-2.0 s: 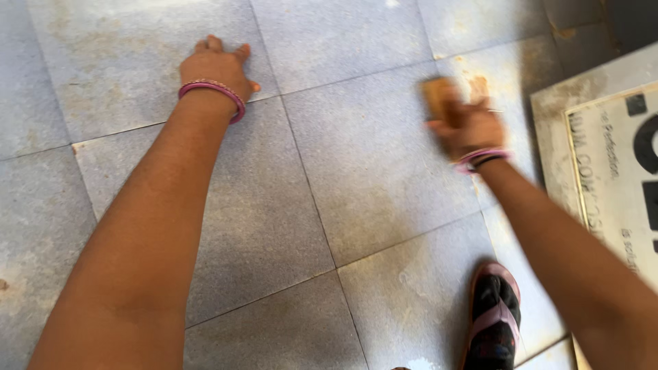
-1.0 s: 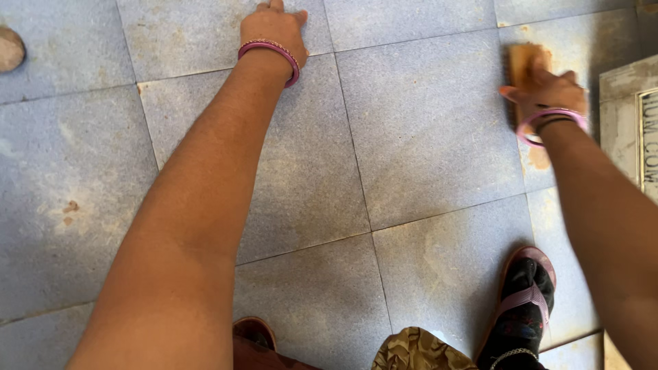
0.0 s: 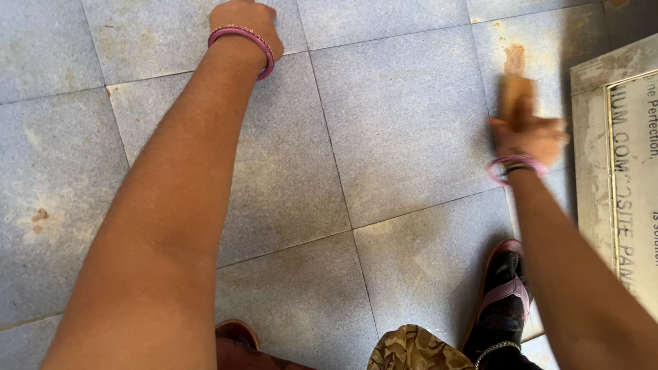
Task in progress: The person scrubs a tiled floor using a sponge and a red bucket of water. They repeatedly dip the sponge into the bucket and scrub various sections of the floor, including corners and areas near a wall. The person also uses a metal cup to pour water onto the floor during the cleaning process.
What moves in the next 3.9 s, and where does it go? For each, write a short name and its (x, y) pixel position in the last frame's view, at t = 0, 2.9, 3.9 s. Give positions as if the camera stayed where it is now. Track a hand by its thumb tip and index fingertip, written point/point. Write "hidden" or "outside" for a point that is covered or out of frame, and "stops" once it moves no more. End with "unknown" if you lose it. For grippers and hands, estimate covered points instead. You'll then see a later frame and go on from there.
brown wooden scrub brush: (516, 105) hidden (404, 114)
right hand: (490, 128)/(529, 104) (414, 185)/(404, 99) (502, 176)/(501, 134)

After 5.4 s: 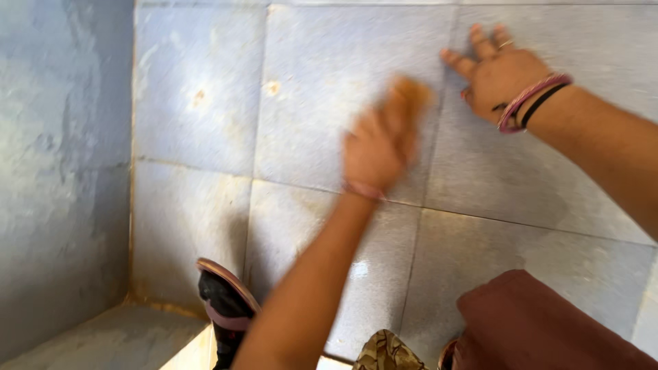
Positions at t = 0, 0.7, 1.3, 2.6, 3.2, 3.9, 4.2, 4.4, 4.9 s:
brown wooden scrub brush: (405, 108) (354, 180) (196, 203) (453, 127) (368, 124) (416, 35) outside outside (399, 131)
left hand: (402, 136)/(383, 101) (354, 201)/(355, 168) (230, 201)/(184, 184) (438, 147)/(450, 106) (391, 146)/(360, 107) (442, 71)/(413, 19) (638, 208)/outside (628, 240)/outside (420, 155)/(390, 107)
right hand: (460, 97)/(446, 50) (442, 118)/(450, 24) (499, 142)/(468, 73) (543, 164)/(513, 89) outside/(634, 140) outside outside outside outside

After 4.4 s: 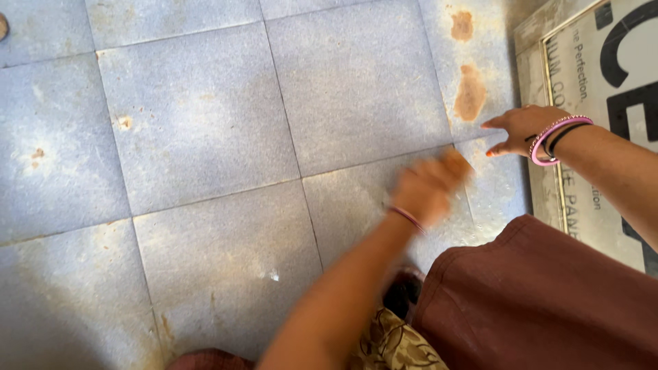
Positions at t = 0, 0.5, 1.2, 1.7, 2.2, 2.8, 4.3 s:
brown wooden scrub brush: (447, 171) (262, 154) (312, 167) (311, 189) (412, 8) (191, 76) (235, 73)
left hand: (440, 195)/(450, 157) (284, 170)/(248, 137) (306, 180)/(287, 151) (249, 224)/(221, 167) (235, 203)/(208, 160) (230, 195)/(214, 158) (225, 205)/(218, 180)
right hand: (489, 158)/(483, 127) (458, 170)/(445, 134) (376, 187)/(331, 151) (334, 204)/(294, 188) (393, 26)/outside (207, 95)/(186, 55) (245, 95)/(243, 55)

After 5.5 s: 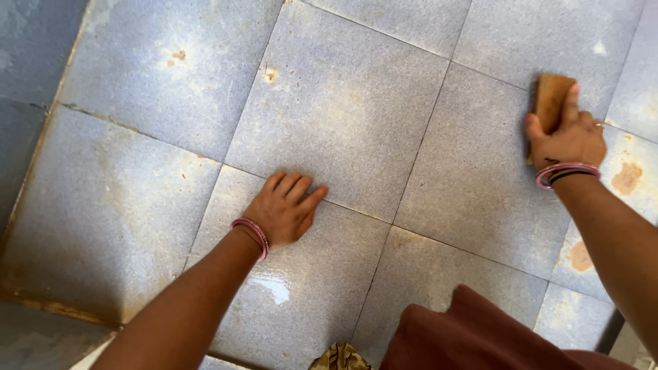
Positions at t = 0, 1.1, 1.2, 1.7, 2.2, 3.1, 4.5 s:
brown wooden scrub brush: (550, 111) (475, 187) (474, 182) (464, 178) (474, 185) (536, 224) (549, 235)
red plastic basin: outside outside outside outside outside (582, 236) (582, 236)
left hand: (313, 211)/(324, 186) (464, 211)/(490, 169) (461, 205)/(491, 165) (441, 197)/(473, 162) (453, 203)/(486, 167) (508, 251)/(544, 200) (532, 258)/(564, 219)
right hand: (524, 119)/(576, 85) (628, 56)/outside outside outside outside (463, 310)/(469, 280) (631, 248)/(640, 221)

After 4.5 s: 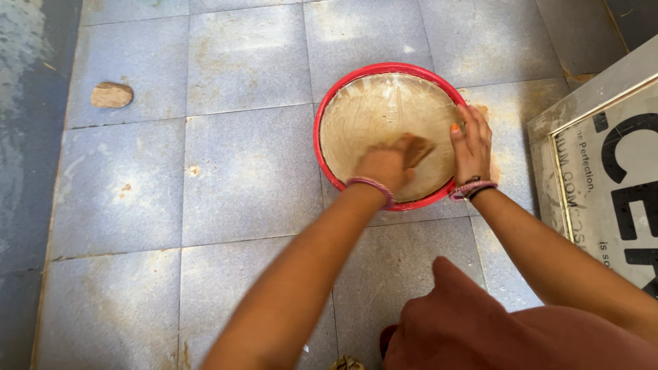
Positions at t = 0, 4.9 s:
brown wooden scrub brush: (406, 153) (329, 312)
left hand: (409, 175)/(407, 137) (350, 336)/(326, 293)
right hand: (453, 127)/(454, 109) (402, 216)/(396, 190)

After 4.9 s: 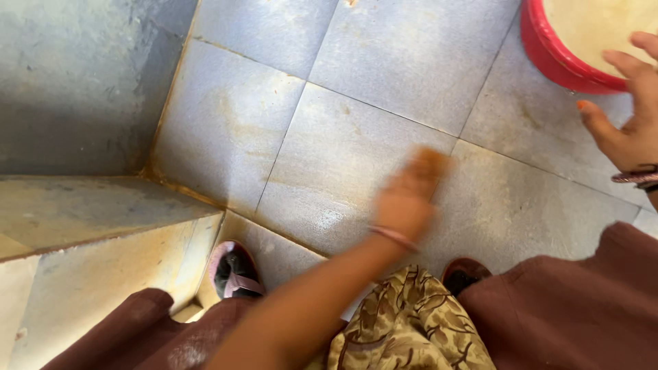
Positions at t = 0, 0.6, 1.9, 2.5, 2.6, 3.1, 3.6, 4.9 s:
brown wooden scrub brush: (425, 175) (342, 159) outside (470, 237) (545, 245) (507, 97) (384, 43) (305, 24)
left hand: (435, 204)/(431, 156) (350, 189)/(334, 126) (638, 252)/outside (443, 218)/(478, 237) (514, 236)/(566, 258) (482, 132)/(517, 82) (395, 72)/(376, 51) (329, 51)/(298, 17)
right hand: (586, 107)/(615, 68) outside outside outside outside outside (554, 173)/(565, 142) (495, 142)/(475, 84)

